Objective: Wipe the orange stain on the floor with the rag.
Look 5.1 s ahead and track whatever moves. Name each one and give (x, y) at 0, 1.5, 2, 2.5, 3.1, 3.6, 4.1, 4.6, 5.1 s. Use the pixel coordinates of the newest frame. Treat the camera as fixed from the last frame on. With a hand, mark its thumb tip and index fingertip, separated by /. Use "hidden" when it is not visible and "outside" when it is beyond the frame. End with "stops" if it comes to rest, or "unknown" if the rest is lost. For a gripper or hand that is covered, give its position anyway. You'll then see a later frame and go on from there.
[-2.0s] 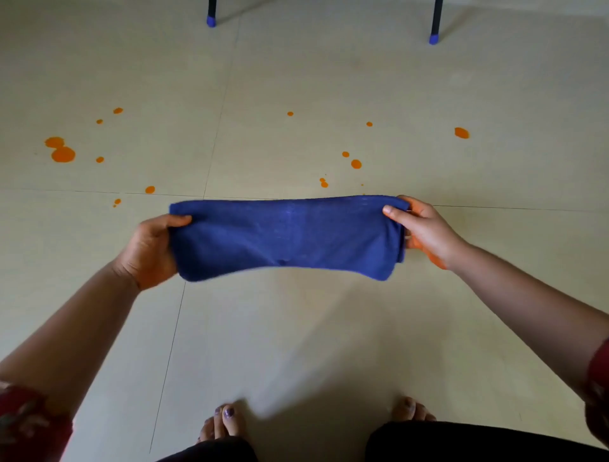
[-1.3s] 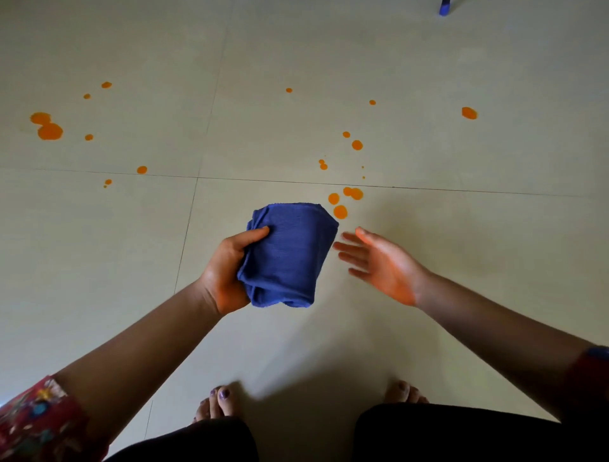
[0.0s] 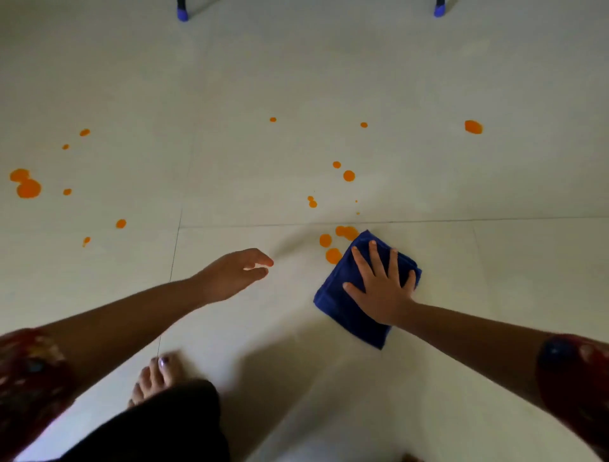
blue cloth rag: (367, 289) (324, 255) (341, 260) (300, 209) (186, 249) (160, 241) (136, 220) (89, 226) (8, 288)
left hand: (266, 269)/(273, 266) (260, 228)/(264, 202) (259, 229)/(263, 205) (213, 248)/(216, 223) (90, 306)/(75, 275) (77, 282)/(59, 262) (56, 299)/(38, 280) outside outside
right hand: (345, 280)/(356, 247) (307, 253)/(310, 229) (322, 261)/(323, 233) (282, 201)/(293, 181) (168, 267)/(149, 251) (145, 256)/(127, 240) (117, 232)/(105, 218) (69, 241)/(57, 227) outside

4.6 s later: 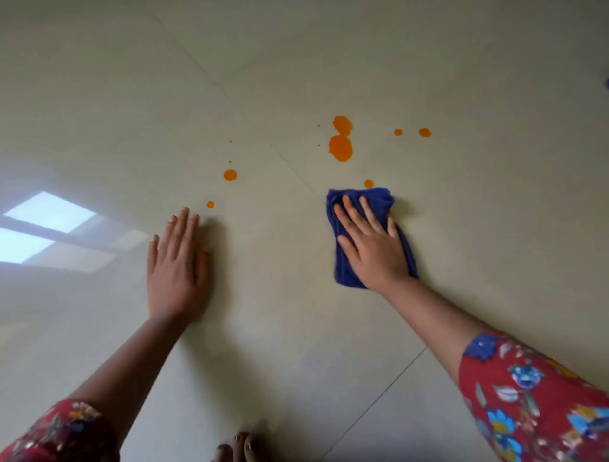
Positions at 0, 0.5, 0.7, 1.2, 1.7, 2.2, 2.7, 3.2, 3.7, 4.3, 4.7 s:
blue cloth rag: (368, 238) (269, 228) (250, 279) (263, 237) (254, 230) (217, 218) (306, 206) (309, 169) (311, 158) (341, 114) (326, 161)
left hand: (203, 252)/(192, 217) (173, 243)/(160, 213) (174, 245)/(160, 213) (173, 245)/(160, 213) (189, 246)/(177, 211) (186, 247)/(173, 215) (221, 207)/(217, 182) (271, 175)/(262, 148) (270, 177)/(262, 149) (277, 176)/(263, 148) (278, 177)/(264, 149)
right hand: (343, 236)/(341, 207) (243, 233)/(235, 207) (223, 287)/(209, 257) (234, 239)/(239, 205) (226, 228)/(228, 199) (196, 227)/(180, 203) (284, 208)/(272, 185) (285, 169)/(283, 148) (285, 159)/(282, 137) (318, 116)/(318, 93) (302, 161)/(297, 139)

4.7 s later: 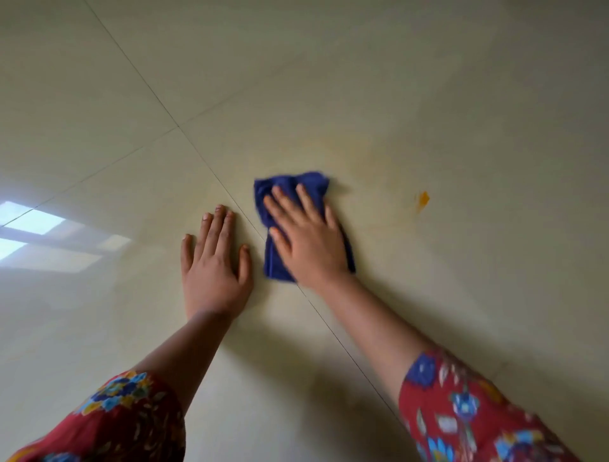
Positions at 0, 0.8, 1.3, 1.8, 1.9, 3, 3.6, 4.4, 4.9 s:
blue cloth rag: (302, 228) (374, 268) (401, 304) (410, 252) (448, 223) (437, 273) (366, 259) (264, 349) (381, 407)
left hand: (243, 248)/(228, 212) (242, 249)/(226, 212) (266, 259)/(255, 217) (270, 258)/(257, 217) (270, 257)/(257, 217) (268, 260)/(257, 219) (154, 343)/(146, 299) (154, 344)/(155, 307) (336, 368)/(347, 321)
right hand: (272, 229)/(269, 199) (349, 272)/(343, 235) (379, 317)/(363, 281) (382, 259)/(375, 225) (420, 222)/(428, 190) (408, 268)/(422, 236) (335, 255)/(348, 223) (233, 357)/(226, 316) (348, 412)/(346, 366)

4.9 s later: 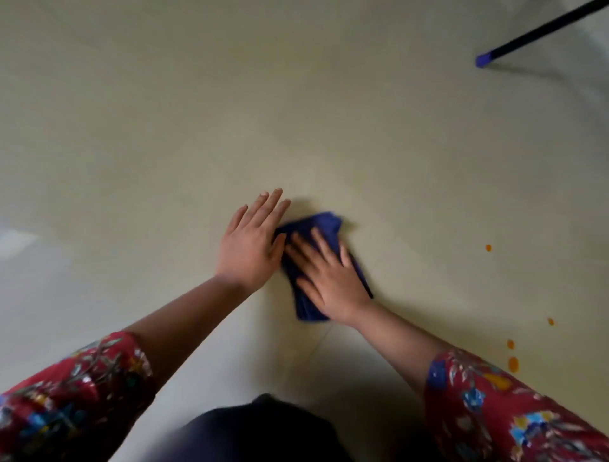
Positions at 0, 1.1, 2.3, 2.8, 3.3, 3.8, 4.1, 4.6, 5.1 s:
blue cloth rag: (321, 267) (464, 229) (509, 323) (517, 358) (482, 343) (523, 383) (563, 413) (570, 383) (538, 398)
left hand: (280, 236)/(284, 201) (444, 311)/(424, 238) (455, 324)/(438, 245) (465, 343)/(471, 269) (475, 348)/(474, 277) (482, 354)/(505, 300) (478, 357)/(497, 303) (489, 356)/(497, 302) (492, 355)/(493, 303)
right hand: (297, 277)/(290, 244) (459, 234)/(450, 211) (499, 311)/(512, 295) (504, 346)/(524, 335) (470, 342)/(472, 315) (510, 374)/(519, 352) (555, 397)/(565, 382) (554, 369)/(567, 355) (524, 394)/(531, 368)

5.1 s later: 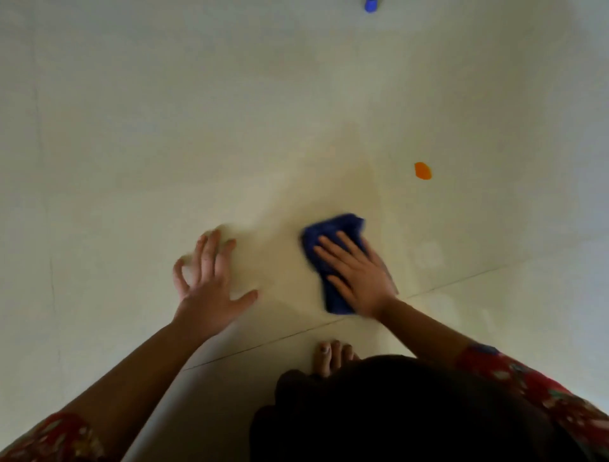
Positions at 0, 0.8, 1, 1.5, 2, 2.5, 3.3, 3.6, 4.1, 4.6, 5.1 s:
blue cloth rag: (343, 264) (437, 225) (475, 235) (415, 214) (388, 219) (384, 197) (424, 161) (404, 200) (405, 192) (435, 234) (491, 181)
left hand: (263, 289)/(233, 236) (350, 239)/(346, 191) (357, 232)/(347, 182) (356, 235)/(345, 182) (356, 236)/(344, 185) (347, 233)/(344, 184) (343, 233)/(344, 186) (345, 235)/(345, 187) (350, 233)/(345, 186) (367, 228)/(365, 182) (365, 231)/(362, 189)
right hand: (331, 274)/(321, 244) (424, 217)/(438, 196) (462, 226)/(474, 210) (399, 223)/(396, 194) (373, 221)/(369, 201) (365, 187)/(374, 168) (417, 189)/(418, 180) (382, 179)/(399, 161) (390, 181)/(398, 161) (416, 217)/(429, 195) (485, 162)/(502, 159)

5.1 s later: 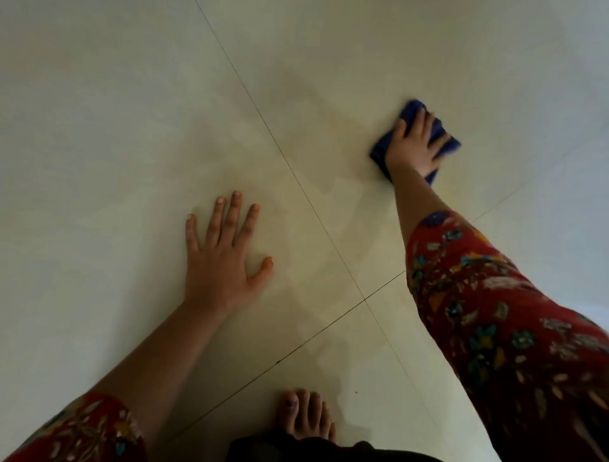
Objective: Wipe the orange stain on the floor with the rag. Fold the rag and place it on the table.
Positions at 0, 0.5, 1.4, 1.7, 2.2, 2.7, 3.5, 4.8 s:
blue cloth rag: (414, 144) (363, 152) (346, 219) (255, 299) (144, 256) (233, 280) (85, 303) hidden
left hand: (267, 257)/(251, 204) (268, 257)/(250, 203) (194, 280)/(176, 238) (160, 302)/(133, 260) (86, 359)/(52, 328) (53, 396)/(19, 370) outside unknown
right hand: (402, 123)/(422, 114) (335, 140)/(346, 116) (314, 207)/(330, 176) (220, 315)/(205, 276) (97, 284)/(83, 238) (191, 292)/(194, 244) (55, 335)/(2, 317) unknown

